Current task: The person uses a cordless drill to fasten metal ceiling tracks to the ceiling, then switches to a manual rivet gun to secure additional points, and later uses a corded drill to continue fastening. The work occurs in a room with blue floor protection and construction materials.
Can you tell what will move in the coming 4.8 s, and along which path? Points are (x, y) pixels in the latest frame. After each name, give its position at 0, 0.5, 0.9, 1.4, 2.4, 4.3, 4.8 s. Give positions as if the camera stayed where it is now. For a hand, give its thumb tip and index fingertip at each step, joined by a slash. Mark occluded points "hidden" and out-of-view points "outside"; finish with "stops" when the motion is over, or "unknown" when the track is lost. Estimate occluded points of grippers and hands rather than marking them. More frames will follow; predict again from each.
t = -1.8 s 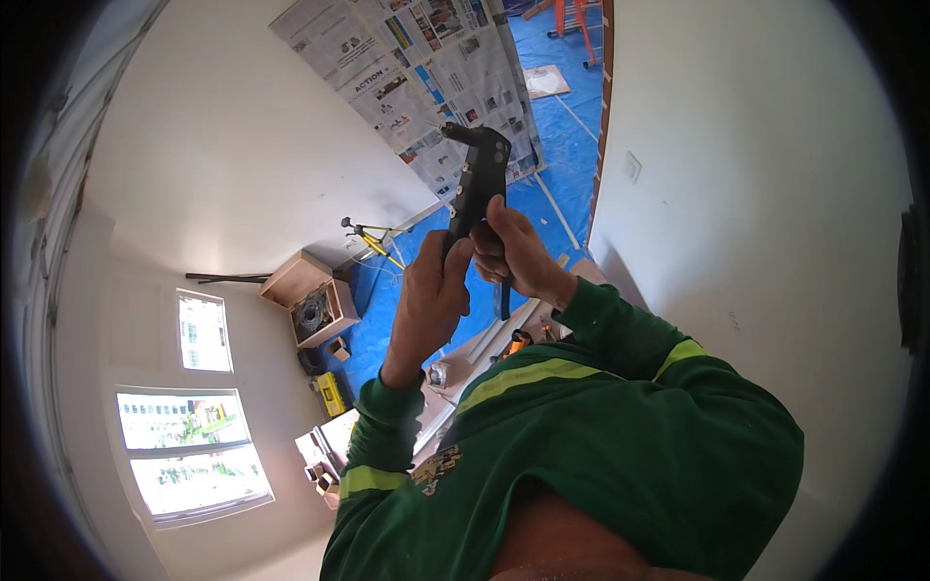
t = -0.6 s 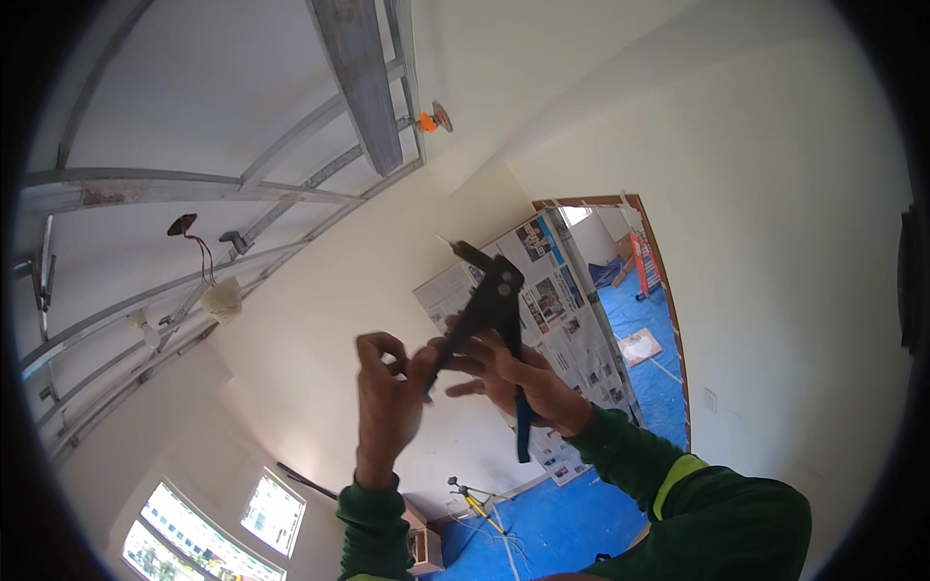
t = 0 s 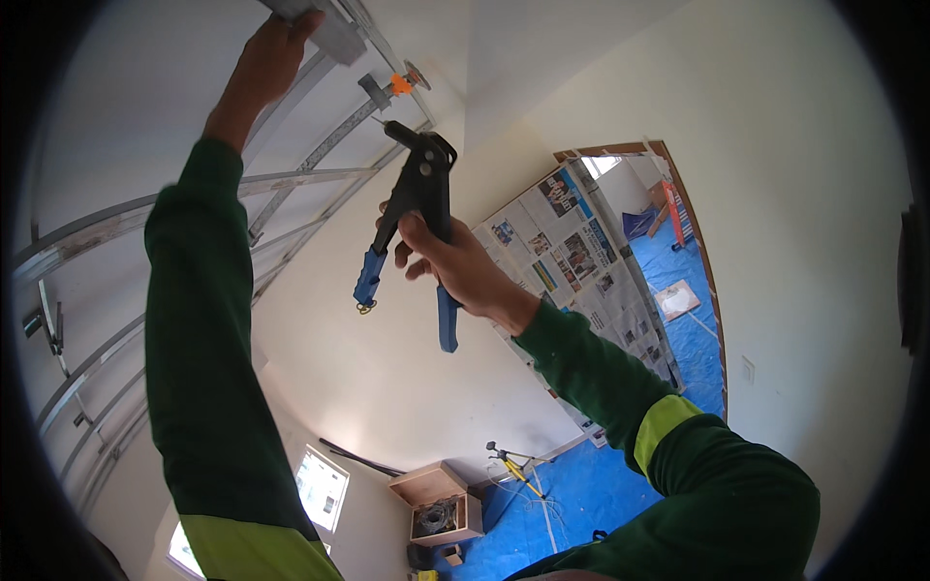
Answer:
black hand rivet gun with blue grips: (418, 200) (378, 116) (360, 102) (356, 99) (355, 95) hidden hidden
left hand: (315, 13)/(297, 11) (293, 55)/(302, 35) (296, 55)/(299, 36) (297, 59)/(304, 42) (297, 55)/(295, 38) (331, 83)/(319, 83) unknown
right hand: (401, 220)/(383, 216) (368, 109)/(359, 135) (349, 94)/(338, 119) (345, 90)/(332, 112) (334, 98)/(338, 114) (341, 92)/(352, 90) unknown

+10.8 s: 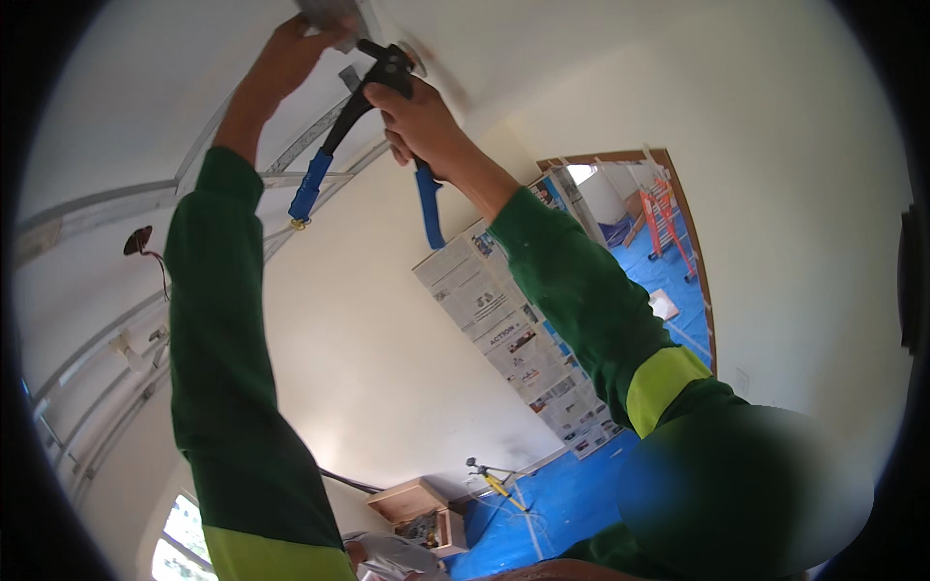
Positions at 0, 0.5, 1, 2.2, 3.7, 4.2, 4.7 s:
black hand rivet gun with blue grips: (372, 102) (412, 105) (468, 172) (699, 438) (725, 510) (719, 516) (689, 538)
long grey metal ceiling track: (331, 17) outside (381, 12) (389, 13) hidden hidden hidden
left hand: (347, 21)/(327, 21) (401, 43)/(390, 41) (397, 56)/(399, 57) (430, 84)/(441, 75) (606, 520)/(614, 520) (536, 566)/(548, 570) (374, 550)/(393, 554)
right hand: (369, 89)/(390, 108) (411, 86)/(432, 104) (454, 175)/(481, 190) (686, 444)/(699, 440) (710, 510)/(734, 499) (712, 516)/(716, 502) (689, 540)/(696, 533)

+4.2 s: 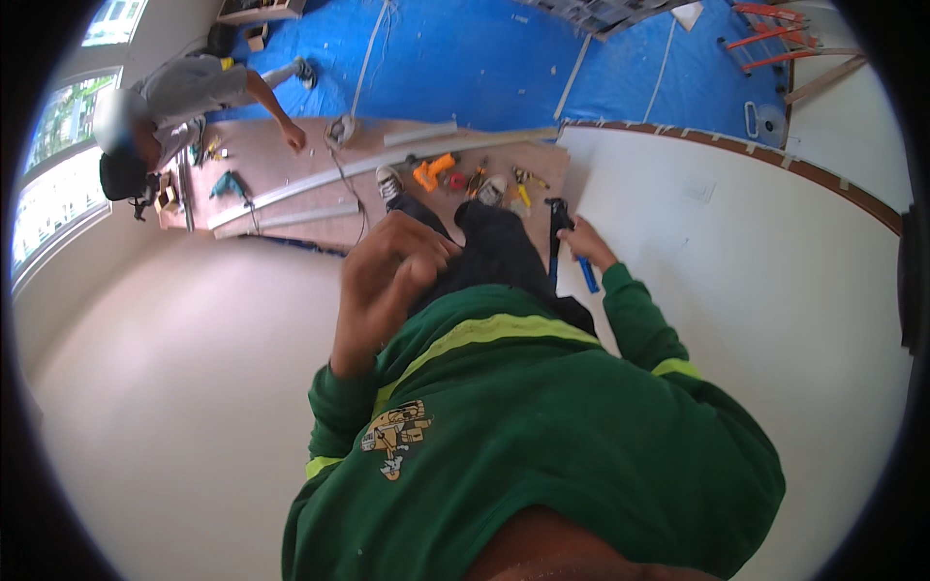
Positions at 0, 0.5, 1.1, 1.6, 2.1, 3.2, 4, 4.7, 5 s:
black hand rivet gun with blue grips: (561, 235) (517, 224) (487, 218) (514, 215) (443, 206) (455, 210) (458, 191) (472, 200) (472, 200)
teal corded electric drill: (227, 183) (227, 183) (227, 183) (227, 183) (227, 183) (227, 183) (217, 190) (268, 202) (374, 205)
left hand: (427, 261)/(432, 259) (86, 371)/(127, 341) (121, 329)/(140, 304) (341, 269)/(334, 267) (278, 296)/(286, 299) (253, 199)/(244, 211) (204, 210)/(200, 217) (241, 242)/(237, 245) (326, 244)/(321, 241)
right hand: (560, 231)/(570, 218) (530, 232)/(537, 229) (502, 233)/(510, 227) (528, 221)/(529, 219) (473, 217)/(477, 225) (484, 233)/(484, 238) (467, 198)/(473, 202) (408, 234)/(408, 235) (384, 188)/(372, 187)

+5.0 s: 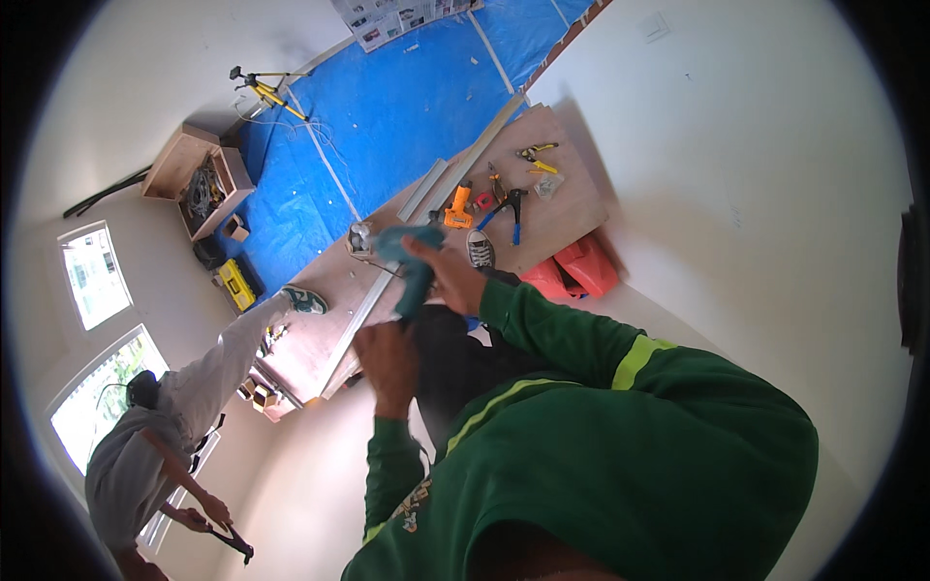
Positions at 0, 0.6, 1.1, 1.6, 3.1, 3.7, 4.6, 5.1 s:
teal corded electric drill: (410, 254) (586, 224) (768, 270) hidden hidden hidden hidden hidden
right hand: (416, 243)/(409, 253) (578, 235)/(551, 210) (724, 272)/(691, 200) (822, 388)/(832, 301) unknown

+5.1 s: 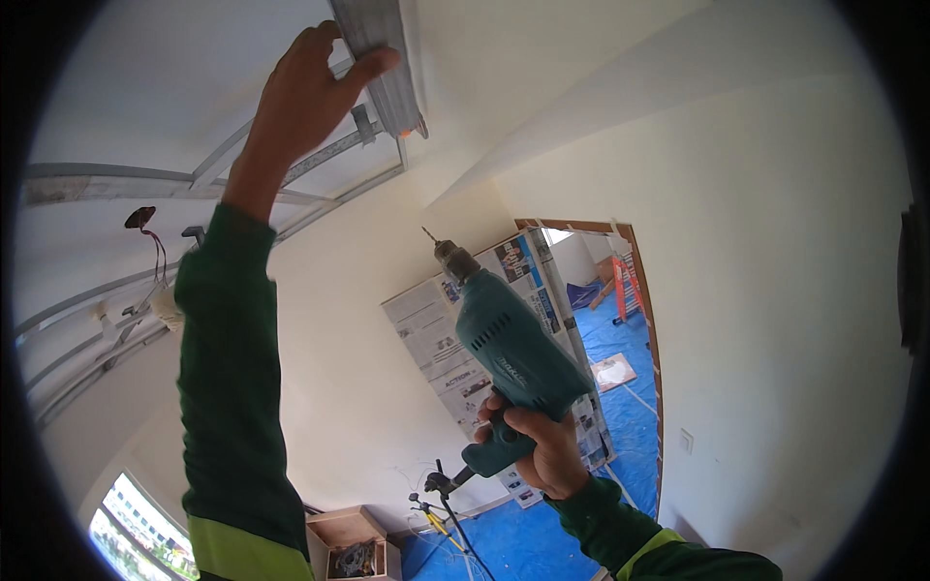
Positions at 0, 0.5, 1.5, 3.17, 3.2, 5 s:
teal corded electric drill: (516, 353) (491, 339) (444, 248) (454, 228) (455, 224) (600, 513)
long grey metal ceiling track: (378, 51) (351, 37) (357, 66) (356, 67) (356, 65) hidden
left hand: (377, 58)/(338, 33) (344, 68)/(355, 53) (341, 78)/(358, 57) (339, 77)/(364, 58) (341, 76)/(365, 56) (411, 472)/(403, 447)
right hand: (505, 414)/(498, 378) (486, 403)/(479, 367) (421, 293)/(416, 267) (428, 270)/(432, 248) (427, 269)/(432, 246) (614, 540)/(603, 530)

